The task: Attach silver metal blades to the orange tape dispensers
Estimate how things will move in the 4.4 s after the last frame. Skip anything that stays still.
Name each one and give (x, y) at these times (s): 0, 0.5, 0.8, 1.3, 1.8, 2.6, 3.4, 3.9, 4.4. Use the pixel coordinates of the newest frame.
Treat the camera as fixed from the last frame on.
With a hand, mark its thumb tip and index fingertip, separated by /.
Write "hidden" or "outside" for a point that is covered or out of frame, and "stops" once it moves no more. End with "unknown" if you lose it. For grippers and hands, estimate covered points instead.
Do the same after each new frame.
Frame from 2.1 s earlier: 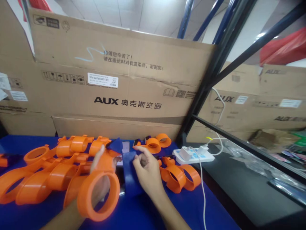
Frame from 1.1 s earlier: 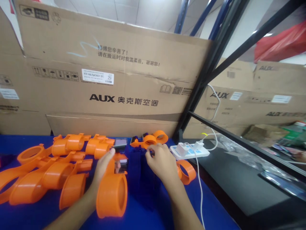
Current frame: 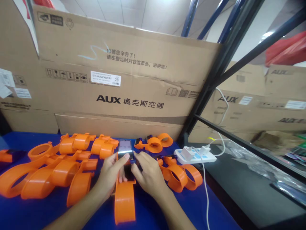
orange tape dispenser: (125, 195) (126, 191) (126, 193) (124, 192) (120, 199) (123, 197) hidden hidden (115, 188)
black blade cover: (125, 154) (123, 152) (123, 154) (122, 153) (127, 157) (126, 158) (129, 158) (125, 168) hidden
left hand: (129, 154)/(128, 162) (125, 150)/(122, 160) (128, 152)/(126, 163) (128, 152)/(125, 161) (131, 155)/(129, 164) (132, 156)/(132, 160) unknown
right hand: (135, 162)/(131, 154) (136, 160)/(130, 151) (136, 162)/(130, 150) (135, 162)/(130, 153) (143, 154)/(139, 155) (145, 151)/(140, 145) (134, 160)/(132, 156) (128, 169)/(130, 170) (135, 154)/(132, 148)

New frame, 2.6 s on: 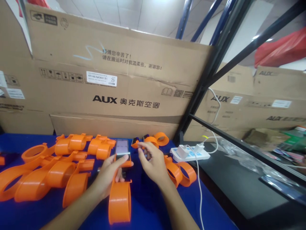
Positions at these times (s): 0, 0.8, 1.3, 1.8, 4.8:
orange tape dispenser: (120, 195) hidden hidden (112, 187) (111, 174)
black blade cover: (122, 157) (125, 156) (121, 167) hidden hidden
right hand: (141, 150)/(137, 144) (130, 158)/(129, 154) (125, 167)/(126, 168) (131, 153)/(129, 147) (109, 198)/(114, 158)

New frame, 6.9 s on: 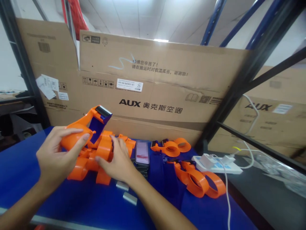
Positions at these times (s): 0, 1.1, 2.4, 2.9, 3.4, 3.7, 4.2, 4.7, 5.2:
orange tape dispenser: (104, 146) (131, 153) stops
orange tape dispenser: (79, 133) hidden (159, 179) (159, 180) (159, 181) (158, 181) (160, 185) stops
blue tape strip: (97, 128) hidden (158, 161) (173, 171) (173, 182) hidden hidden hidden hidden
black blade cover: (104, 111) hidden (150, 144) (150, 146) (151, 148) (151, 150) (148, 153) stops
right hand: (98, 159)/(111, 134) (158, 151)/(157, 145) (156, 156)/(157, 161) (176, 147)/(176, 141) (172, 157)/(170, 156) (160, 159)/(158, 145) (156, 161)/(153, 149) stops

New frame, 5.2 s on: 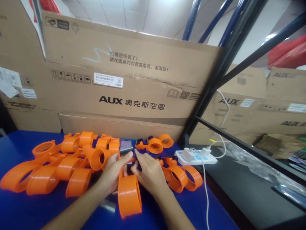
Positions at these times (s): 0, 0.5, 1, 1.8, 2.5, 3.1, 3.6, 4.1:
orange tape dispenser: (129, 190) (129, 192) (128, 194) (122, 192) (124, 194) (120, 192) (117, 191) (128, 195)
black blade cover: (126, 151) (127, 152) (128, 155) (126, 153) (130, 155) (128, 164) hidden hidden
silver metal blade: hidden hidden hidden hidden hidden hidden (126, 148) (134, 151)
right hand: (139, 161)/(134, 150) (139, 162)/(134, 150) (138, 162)/(135, 154) (158, 146)/(154, 144) (136, 160)/(132, 153) (134, 164)/(133, 161) (136, 158)/(133, 157) (139, 152)/(138, 154)

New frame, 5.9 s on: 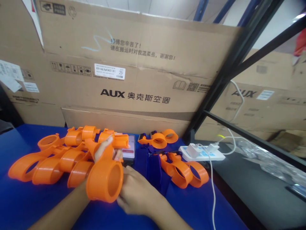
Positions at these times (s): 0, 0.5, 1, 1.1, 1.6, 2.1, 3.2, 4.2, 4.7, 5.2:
orange tape dispenser: (92, 148) (92, 148) (92, 148) (92, 148) (92, 148) (90, 152) (90, 160) (90, 149) stops
orange tape dispenser: hidden (122, 179) (138, 163) (148, 158) (133, 166) (135, 164) (126, 173) hidden hidden hidden
right hand: (116, 194)/(116, 192) (138, 162)/(137, 148) (131, 188)/(142, 148) (145, 177)/(153, 142) (129, 191)/(136, 151) (132, 183)/(139, 149) (119, 200)/(128, 155) (123, 181)/(127, 187) (120, 186)/(121, 184) (135, 157)/(131, 155)

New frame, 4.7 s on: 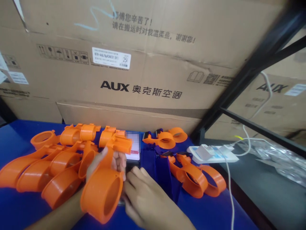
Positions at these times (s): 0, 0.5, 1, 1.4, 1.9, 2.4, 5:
silver metal blade: hidden (140, 162) (148, 149) (148, 152) (145, 153) (143, 149) hidden
right hand: (125, 197)/(127, 194) (144, 165)/(138, 161) (154, 152)/(152, 147) (154, 154)/(151, 149) (152, 155)/(148, 152) (154, 154)/(151, 151) (142, 172)/(139, 173)

